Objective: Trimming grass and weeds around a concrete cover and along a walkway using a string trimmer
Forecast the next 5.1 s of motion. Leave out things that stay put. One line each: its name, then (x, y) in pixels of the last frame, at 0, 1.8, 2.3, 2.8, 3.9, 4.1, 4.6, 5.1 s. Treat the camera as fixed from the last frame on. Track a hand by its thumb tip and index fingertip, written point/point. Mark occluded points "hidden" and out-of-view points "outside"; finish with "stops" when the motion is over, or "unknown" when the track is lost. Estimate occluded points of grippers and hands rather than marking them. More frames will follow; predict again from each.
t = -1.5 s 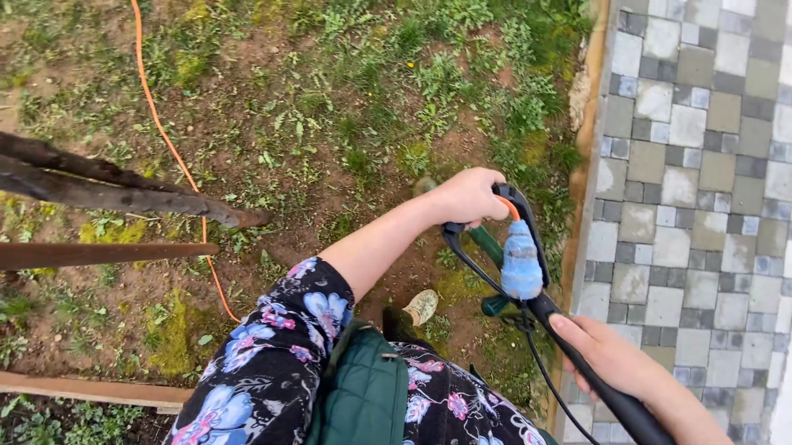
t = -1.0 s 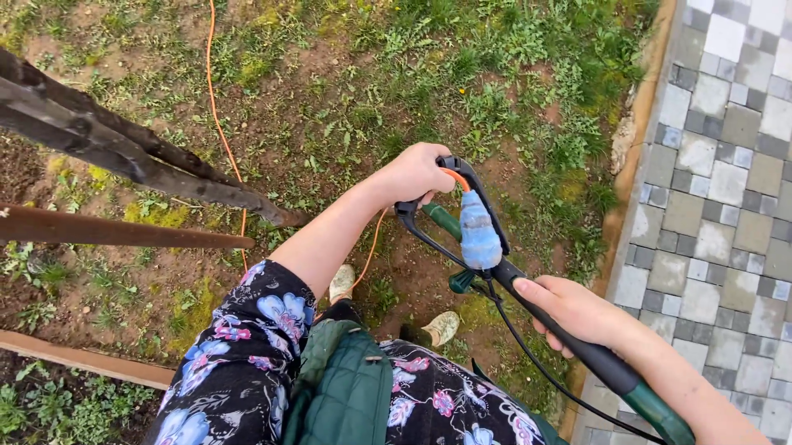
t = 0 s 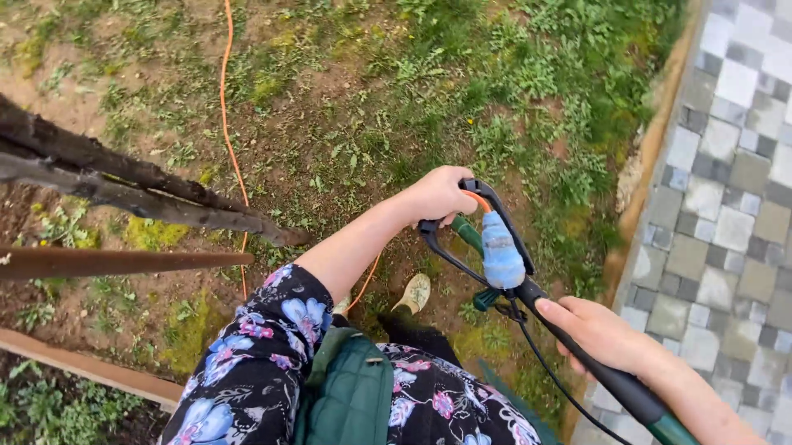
left hand: (466, 208)/(470, 203) (578, 259)/(568, 258) (551, 266)/(548, 261) (536, 213)/(533, 208) (459, 149)/(456, 143) (497, 163)/(493, 160) (514, 155)/(512, 151) (425, 114)/(419, 111)

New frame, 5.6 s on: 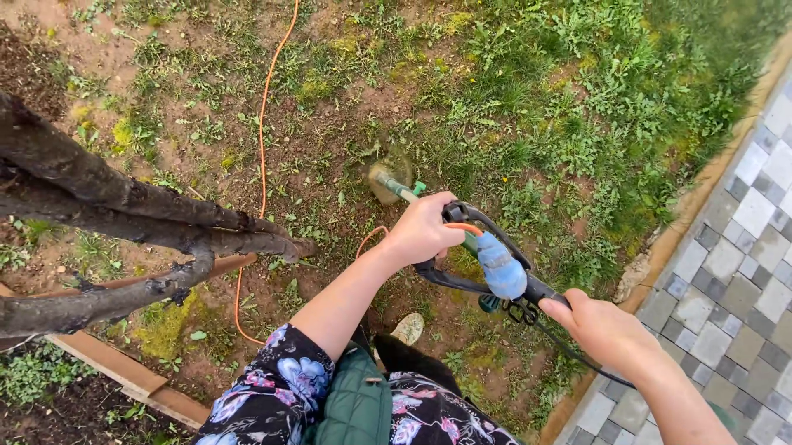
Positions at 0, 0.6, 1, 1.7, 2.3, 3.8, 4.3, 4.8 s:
left hand: (456, 238)/(463, 223) (613, 254)/(600, 246) (661, 253)/(655, 245) (551, 188)/(541, 180) (459, 159)/(458, 146) (706, 324)/(688, 312) (710, 302)/(695, 300) (731, 318)/(724, 312)
right hand: (544, 303)/(572, 323) (669, 380)/(651, 343) (690, 356)/(694, 364) (624, 276)/(640, 284) (565, 195)/(585, 206) outside unknown

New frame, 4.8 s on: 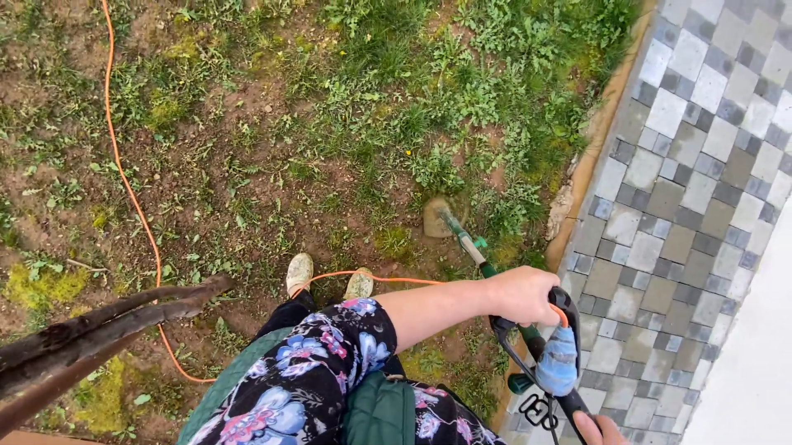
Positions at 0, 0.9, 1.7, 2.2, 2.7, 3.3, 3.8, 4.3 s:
left hand: (551, 319)/(549, 310) (584, 309)/(580, 298) (509, 189)/(498, 179) (440, 158)/(432, 156) (462, 193)/(458, 190) (332, 112)/(312, 109) (359, 82)/(359, 84) (515, 123)/(512, 122)
right hand: (575, 420)/(581, 429) (583, 398)/(585, 414) (562, 307)/(571, 330) (544, 272)/(555, 296) (563, 309)/(574, 327) (495, 223)/(507, 218) (534, 241)/(532, 228) (588, 271)/(589, 291)

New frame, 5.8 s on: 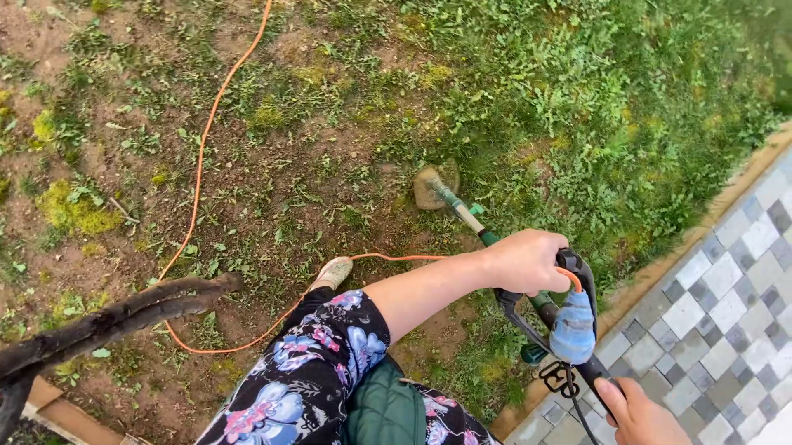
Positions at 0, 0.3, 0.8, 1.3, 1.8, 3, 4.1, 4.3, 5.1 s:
left hand: (562, 282)/(557, 271) (612, 309)/(603, 298) (588, 275)/(578, 265) (507, 244)/(493, 234) (442, 265)/(425, 255) (260, 361)/(259, 342) (480, 418)/(483, 399) outside outside
right hand: (604, 390)/(609, 397) (623, 436)/(630, 433) (618, 384)/(626, 401) (613, 370)/(586, 330) (551, 326)/(574, 321) (383, 386)/(424, 349) outside outside outside

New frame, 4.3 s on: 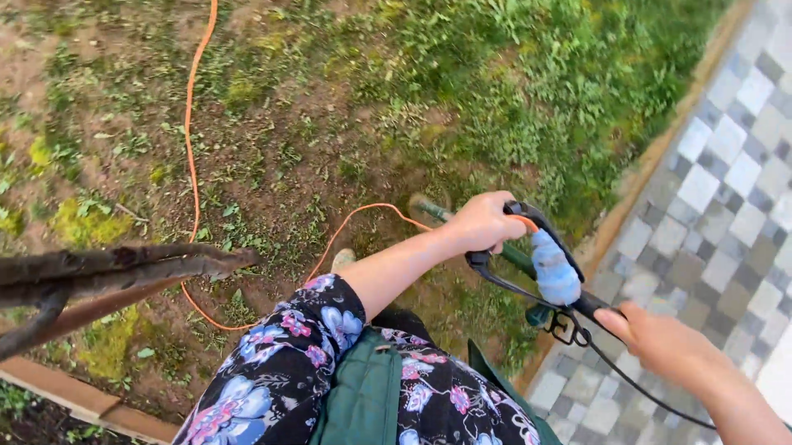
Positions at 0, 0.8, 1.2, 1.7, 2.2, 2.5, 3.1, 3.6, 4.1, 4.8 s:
left hand: (519, 231)/(517, 226) (641, 297)/(639, 292) (686, 255)/(681, 244) (711, 255)/(704, 249) (697, 196)/(691, 195) (676, 129)/(673, 131) (663, 86)/(660, 88) (734, 200)/(728, 197) (758, 335)/(749, 335) (765, 359)/(746, 359)
right hand: (625, 343)/(621, 330) outside/(636, 412) (685, 379)/(682, 377) (717, 386)/(724, 409) (720, 300)/(745, 344) (710, 244)/(732, 282) (705, 210)/(713, 233) (741, 338)/(741, 349) outside outside

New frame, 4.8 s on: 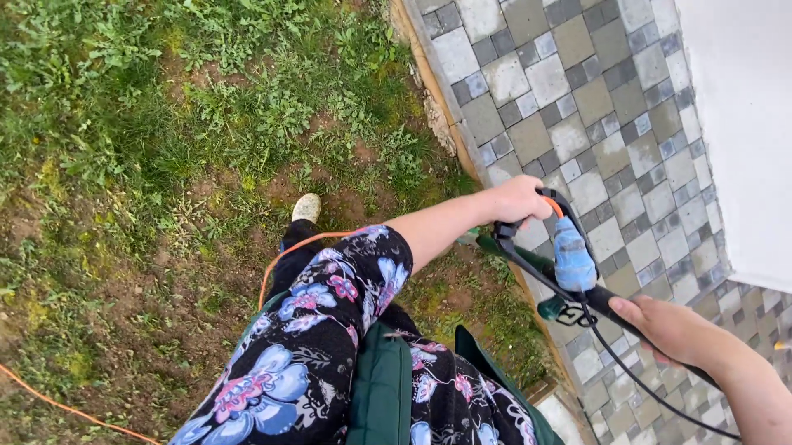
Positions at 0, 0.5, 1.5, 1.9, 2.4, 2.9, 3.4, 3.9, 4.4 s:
left hand: (540, 216)/(545, 202) (488, 91)/(485, 80) (548, 139)/(552, 138) (594, 211)/(599, 209) (613, 245)/(619, 242) (647, 306)/(651, 301) (659, 336)/(663, 337) (648, 248)/(650, 247) (582, 146)/(590, 151)
right hand: (609, 301)/(632, 335) (568, 190)/(599, 230) (603, 244)/(616, 286) (605, 327)/(610, 367) (567, 351)/(551, 375) (591, 398)/(562, 430) (611, 428)/outside (616, 358)/(604, 399) (584, 267)/(579, 301)

